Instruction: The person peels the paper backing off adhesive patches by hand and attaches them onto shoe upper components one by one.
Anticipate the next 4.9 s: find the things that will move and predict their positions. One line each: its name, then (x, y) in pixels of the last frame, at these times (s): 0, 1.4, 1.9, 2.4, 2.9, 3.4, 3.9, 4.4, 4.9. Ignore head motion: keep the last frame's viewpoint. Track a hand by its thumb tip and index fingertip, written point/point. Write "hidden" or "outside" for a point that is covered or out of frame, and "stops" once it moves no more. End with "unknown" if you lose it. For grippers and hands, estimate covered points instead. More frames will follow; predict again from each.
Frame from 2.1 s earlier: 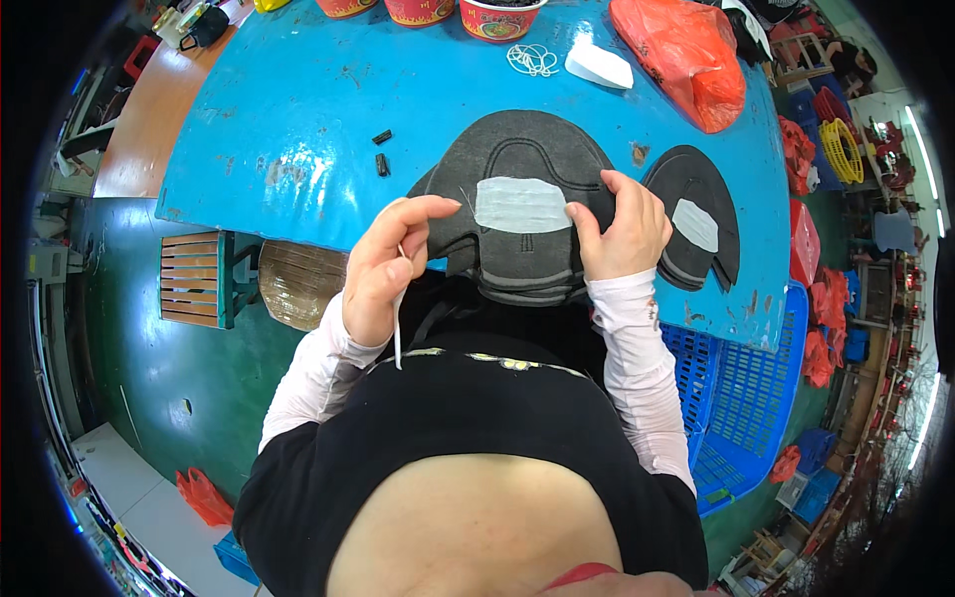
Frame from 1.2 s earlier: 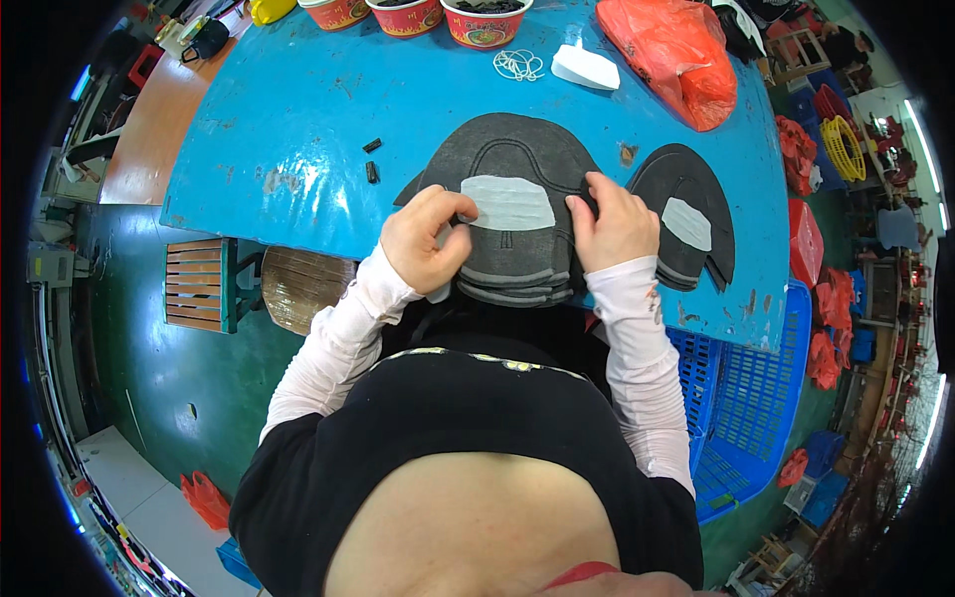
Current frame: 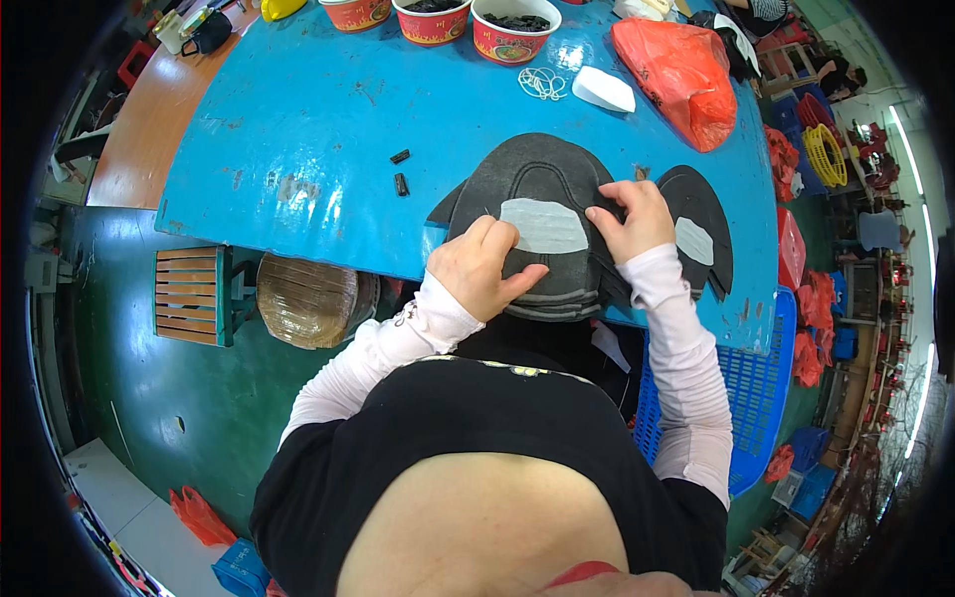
dark shoe upper with white patch: (540, 216) (689, 227) stops
white adhesive patch: hidden (554, 221) (561, 222) (566, 216) (567, 215) (570, 220) (562, 224) (567, 235) (618, 251)
left hand: (533, 271)/(509, 248) (517, 228)/(484, 183) (544, 256)/(556, 228) (541, 248)/(552, 228) (548, 248)/(563, 232) (550, 250)/(559, 239) (540, 253)/(544, 249) (542, 254)/(552, 250) (422, 193)/(415, 184)
right hand: (593, 215)/(606, 195) (613, 242)/(631, 229) (569, 235)/(591, 219) (564, 243)/(591, 224) (572, 243)/(599, 226) (570, 252)/(594, 246) (563, 258)/(587, 249) (559, 262)/(571, 238) (662, 261)/(660, 252)

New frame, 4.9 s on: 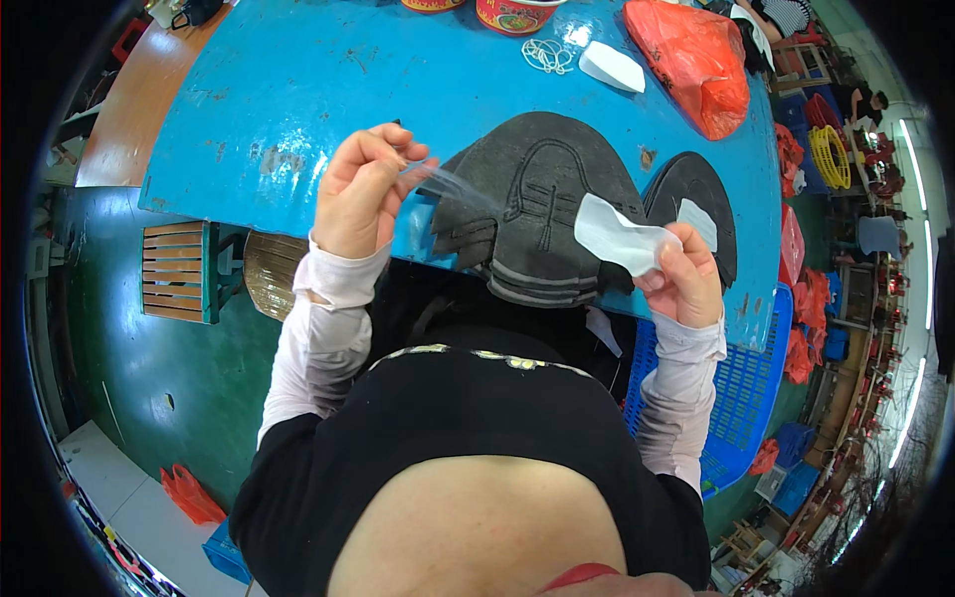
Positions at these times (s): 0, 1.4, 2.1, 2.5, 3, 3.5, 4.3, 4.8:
white adhesive patch: (621, 237) (577, 248) (565, 285) (561, 275) (562, 261) (562, 285) (549, 273) (554, 268)
clear backing film: (455, 187) (495, 288) (502, 306) hidden hidden hidden hidden hidden
left hand: (411, 166)/(403, 156) (533, 222)/(544, 226) (570, 259)/(568, 256) (559, 257)/(563, 255) (569, 262)/(574, 256) (564, 257)/(569, 258) (552, 253)/(555, 253) (558, 247)/(562, 247)
right hand: (668, 251)/(666, 241) (631, 257)/(632, 246) (614, 263)/(631, 248) (606, 270)/(619, 249) (600, 262)/(606, 254) (620, 239)/(609, 233) (585, 267)/(582, 265) (583, 261)/(583, 256)

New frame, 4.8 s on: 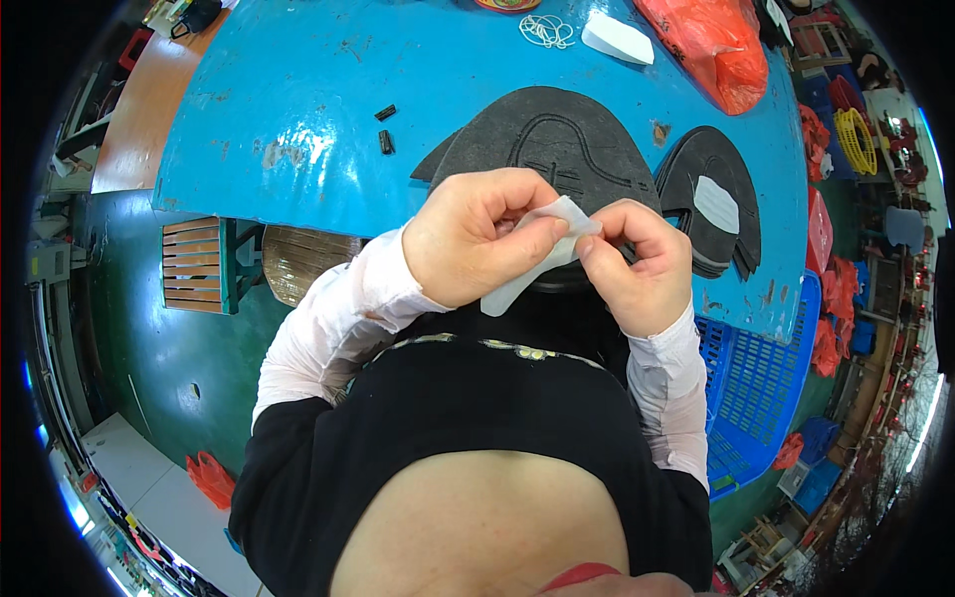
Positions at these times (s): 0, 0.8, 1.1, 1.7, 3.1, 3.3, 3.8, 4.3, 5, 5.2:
white adhesive patch: (549, 251) (596, 225) (588, 217) (604, 191) (573, 218) (557, 230) (549, 249) (551, 183) (533, 164) (530, 177)
left hand: (550, 228)/(557, 228) (541, 236)/(551, 211) (558, 241)/(567, 229) (550, 222)/(556, 223) (490, 235)/(495, 177) (532, 245)/(526, 196) (503, 258)/(501, 252) (521, 171)/(502, 159) (528, 224)/(561, 179) (490, 218)/(512, 164)
right hand: (582, 243)/(583, 237) (653, 190)/(641, 193) (652, 190)/(640, 192) (620, 224)/(589, 191) (618, 247)/(642, 202) (604, 269)/(633, 222) (597, 245)/(611, 227) (600, 188)/(605, 180) (532, 240)/(568, 161) (527, 260)/(570, 163)

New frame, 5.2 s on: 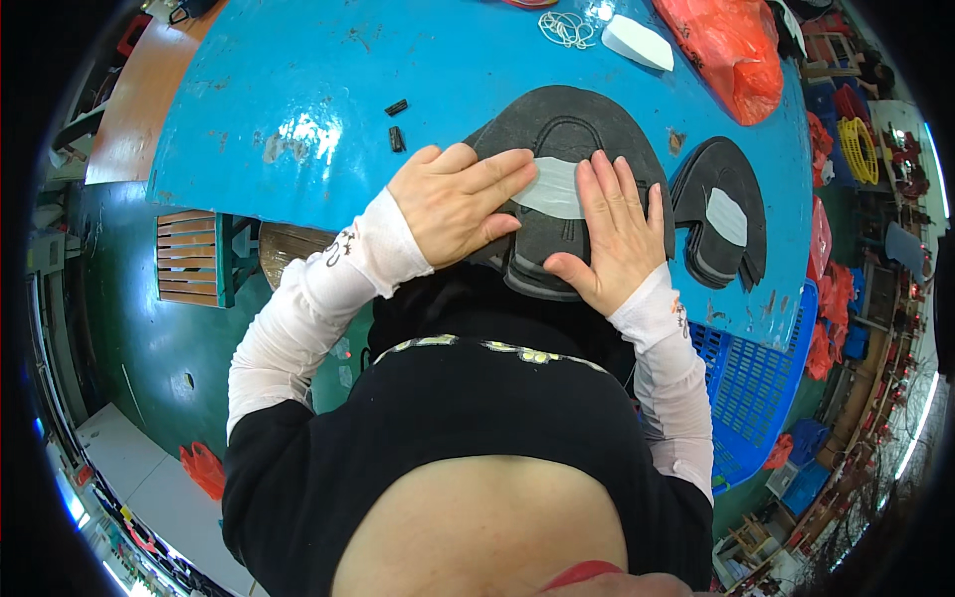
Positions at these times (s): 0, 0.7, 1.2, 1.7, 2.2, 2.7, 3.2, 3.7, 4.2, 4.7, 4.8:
dark gray shoe upper: (561, 173) (561, 173) (567, 177) (732, 212) (722, 190) (726, 216) stops
white adhesive patch: (552, 187) (552, 187) (568, 194) (735, 225) stops
white adhesive patch: hidden hidden hidden hidden hidden hidden (582, 170) (578, 190) (602, 223) (588, 208) (591, 202)
white adhesive patch: hidden hidden hidden hidden hidden hidden hidden (513, 196) (525, 255) (522, 254) (526, 263)
left hand: (505, 223)/(531, 169) (510, 245)/(531, 201) (484, 307)/(484, 319) (546, 279)/(557, 258) (487, 290)/(496, 279) (448, 295)/(464, 291) (598, 243)/(557, 105) (550, 213)/(559, 189) (580, 286)/(588, 238) (572, 253)/(581, 218) (563, 249)/(577, 215)
right hand: (541, 268)/(589, 170) (615, 209)/(637, 181) (613, 193)/(646, 162) (781, 229)/(790, 220) (682, 183)/(720, 151) (666, 71)/(674, 70) (636, 204)/(637, 188) (622, 246)/(611, 232) (594, 254)/(597, 244) (594, 232)/(584, 224) (585, 230)/(577, 224)

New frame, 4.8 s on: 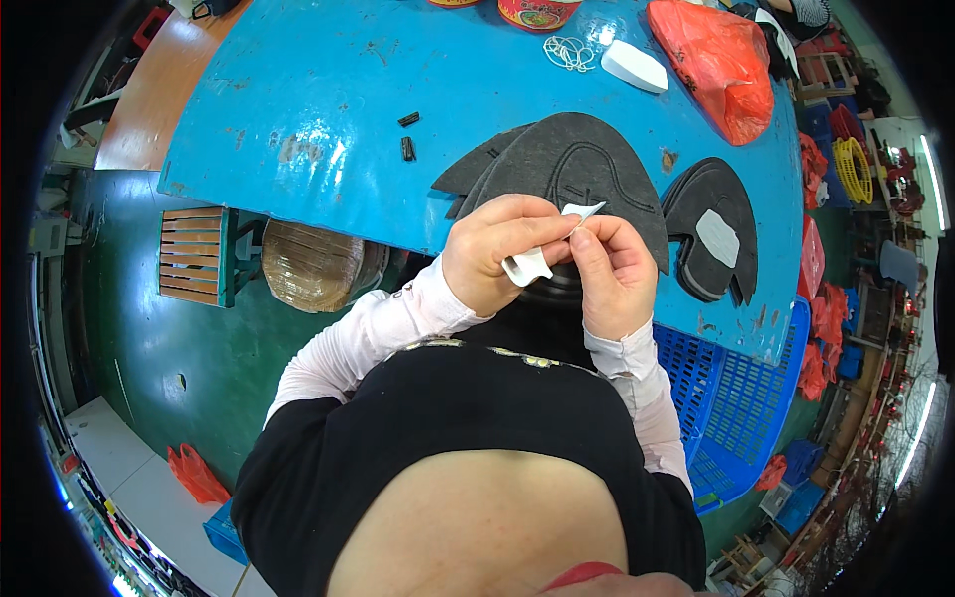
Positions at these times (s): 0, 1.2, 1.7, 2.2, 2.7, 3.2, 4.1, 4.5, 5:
white adhesive patch: (586, 212) (590, 211) (588, 207) (587, 206) (578, 209) (570, 213) (619, 271) (609, 214) (596, 230)
white adhesive patch: (525, 267) (534, 245) (523, 241) (523, 247) (508, 218) (504, 214) (534, 359) (526, 236) (541, 245)
clear backing film: hidden hidden hidden hidden hidden hidden hidden (647, 291) (607, 324)
left hand: (559, 255)/(573, 223) (565, 239)/(581, 232) (554, 236)/(567, 227) (551, 241)/(567, 222) (543, 221)/(554, 219) (550, 214)/(559, 216) (544, 311)/(577, 300) (565, 215)/(561, 204) (537, 227)/(546, 222)
right hand: (580, 237)/(573, 232) (587, 238)/(584, 236) (575, 234)/(572, 234) (568, 235)/(567, 232) (568, 238)/(569, 237) (588, 231)/(580, 231) (660, 240)/(665, 234) (652, 263)/(641, 228) (616, 248)/(624, 235)

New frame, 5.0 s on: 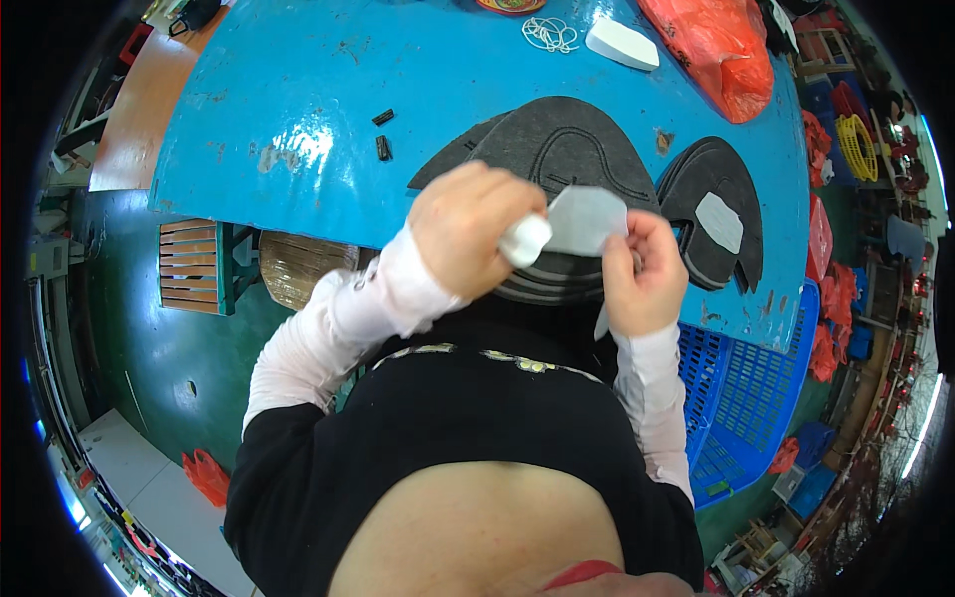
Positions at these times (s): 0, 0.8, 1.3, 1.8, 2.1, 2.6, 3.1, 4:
dark gray shoe upper: (567, 170) (567, 170) (567, 170) (571, 186) (618, 228) (724, 219) stops
white adhesive patch: (585, 221) (572, 199) (577, 200) (570, 200) (609, 223) (668, 226) (721, 230) (721, 230)
white adhesive patch: (525, 240) (501, 243) (523, 259) (470, 259) (447, 263) (575, 286) (471, 220) (526, 248)
white adhesive patch: hidden hidden hidden hidden hidden (685, 241) (553, 218) (586, 203)
left hand: (521, 221)/(529, 216) (501, 231)/(542, 188) (510, 247)/(551, 213) (474, 239)/(498, 200) (467, 235)/(485, 202) (607, 318)/(628, 247) (524, 240)/(511, 233) (564, 253)/(579, 222)
right hand: (610, 238)/(618, 224) (636, 252)/(619, 210) (635, 239)/(619, 196) (625, 218)/(662, 199) (703, 243)/(719, 238) (737, 232)/(739, 189) (626, 223)/(632, 190) (597, 235)/(620, 214)

